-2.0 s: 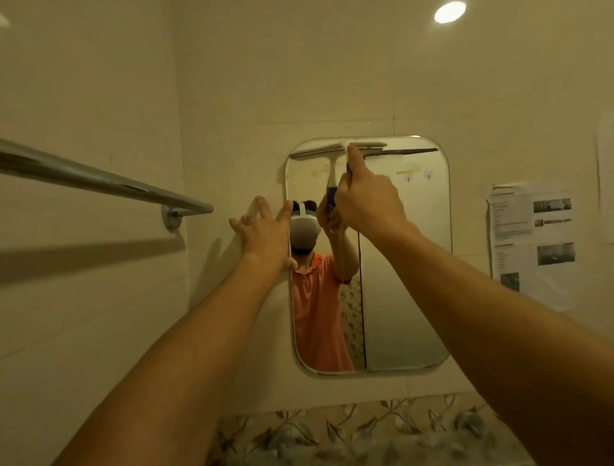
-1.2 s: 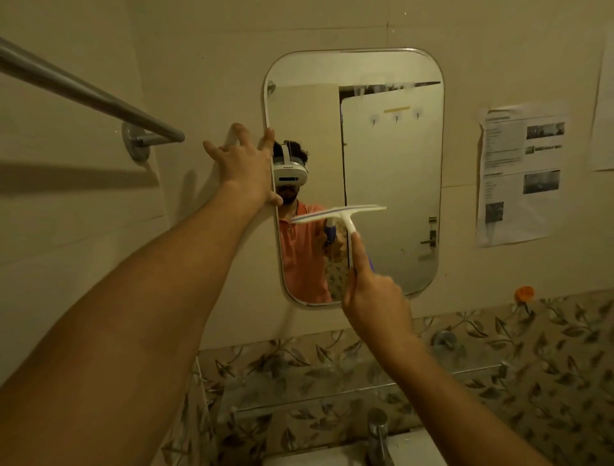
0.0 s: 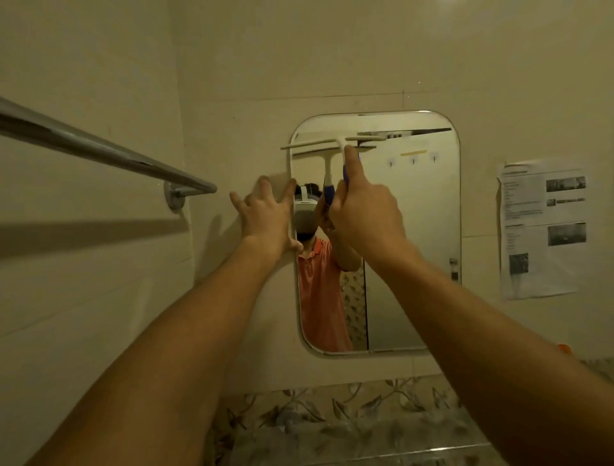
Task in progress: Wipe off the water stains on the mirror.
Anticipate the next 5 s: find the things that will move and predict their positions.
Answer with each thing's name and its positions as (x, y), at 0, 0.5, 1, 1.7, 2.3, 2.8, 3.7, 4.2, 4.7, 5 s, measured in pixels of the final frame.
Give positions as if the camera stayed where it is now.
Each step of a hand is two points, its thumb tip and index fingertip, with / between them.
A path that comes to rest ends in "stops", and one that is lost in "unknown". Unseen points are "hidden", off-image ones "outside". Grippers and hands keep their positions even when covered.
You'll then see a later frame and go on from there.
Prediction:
white squeegee with blue handle: (345, 154) (341, 194) (345, 288) (364, 388) (413, 131) (412, 149) (407, 376) (399, 237) (383, 311) (385, 370)
left hand: (306, 248)/(288, 174) (294, 251)/(281, 158) (300, 261)/(297, 181) (305, 256)/(296, 176) stops
right hand: (342, 185)/(351, 139) (331, 236)/(346, 186) (348, 346)/(355, 291) (364, 451)/(371, 392) (411, 157)/(424, 111) (408, 182)/(419, 133) (412, 426)/(425, 373) (397, 275)/(409, 229) (387, 367)/(404, 317) (388, 424)/(398, 368)

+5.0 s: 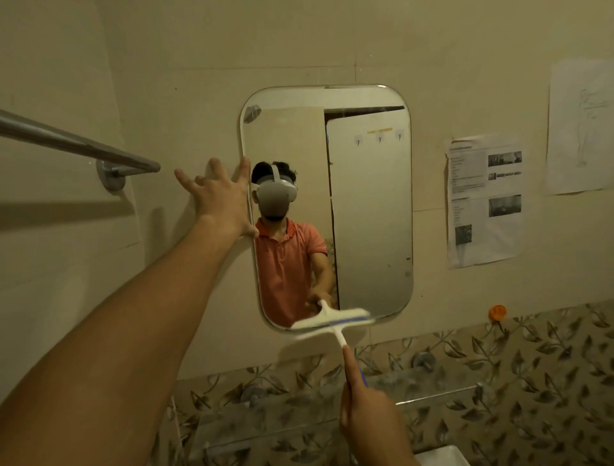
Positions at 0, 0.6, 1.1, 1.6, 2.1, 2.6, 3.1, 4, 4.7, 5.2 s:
white squeegee with blue handle: (341, 339) (389, 97) (388, 133) (389, 267) (387, 358) (413, 131) (403, 149) (405, 328) (389, 246) (375, 300)
right hand: (342, 388)/(351, 337) (386, 126)/(398, 81) (386, 164)/(397, 118) (390, 309)/(401, 268) (388, 402)/(397, 354) (411, 160)/(423, 119) (401, 185)/(417, 140) (407, 377)/(423, 336) (387, 290)/(402, 245) (381, 351)/(392, 305)

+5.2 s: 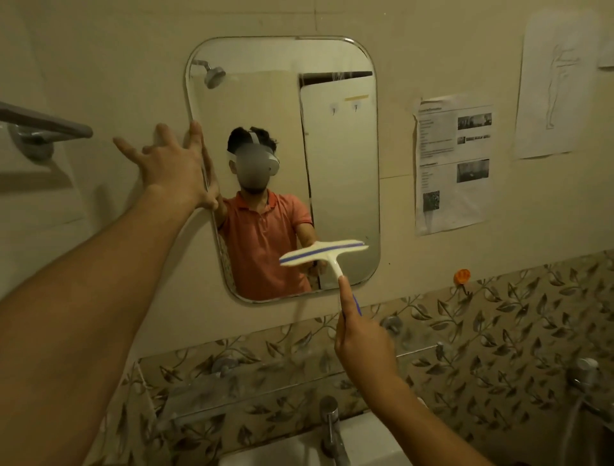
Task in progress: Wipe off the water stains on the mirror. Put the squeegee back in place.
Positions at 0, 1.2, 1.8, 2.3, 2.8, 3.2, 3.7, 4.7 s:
white squeegee with blue handle: (338, 270) (376, 332) (369, 301) (359, 240) (442, 227) (518, 238) (577, 275) (563, 423)
left hand: (222, 206)/(193, 119) (223, 207)/(192, 121) (240, 230)/(203, 179) (332, 246)/(317, 277) (443, 236)/(436, 265) (529, 247)/(515, 275) (586, 282)/(576, 305) (583, 441)/(582, 458)
right hand: (343, 319)/(354, 274) (375, 367)/(387, 326) (366, 336)/(378, 309) (355, 277)/(365, 261) (440, 252)/(444, 246) (519, 268)/(519, 262) (582, 304)/(579, 296) (587, 465)/(585, 446)

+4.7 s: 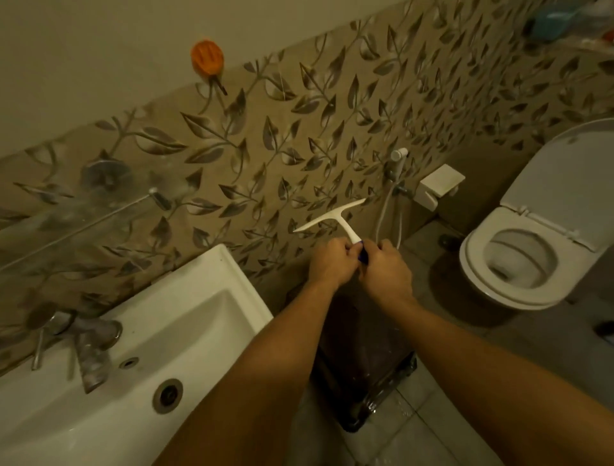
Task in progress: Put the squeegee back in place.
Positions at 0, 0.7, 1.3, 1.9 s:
white squeegee with blue handle: (347, 229) (347, 284) (347, 292) (347, 293)
left hand: (360, 241)/(355, 257) (356, 296)/(352, 305) (356, 301)/(352, 310) (355, 298)/(347, 305)
right hand: (359, 261)/(363, 243) (359, 309)/(358, 296) (358, 312)/(357, 303) (357, 309)/(360, 292)

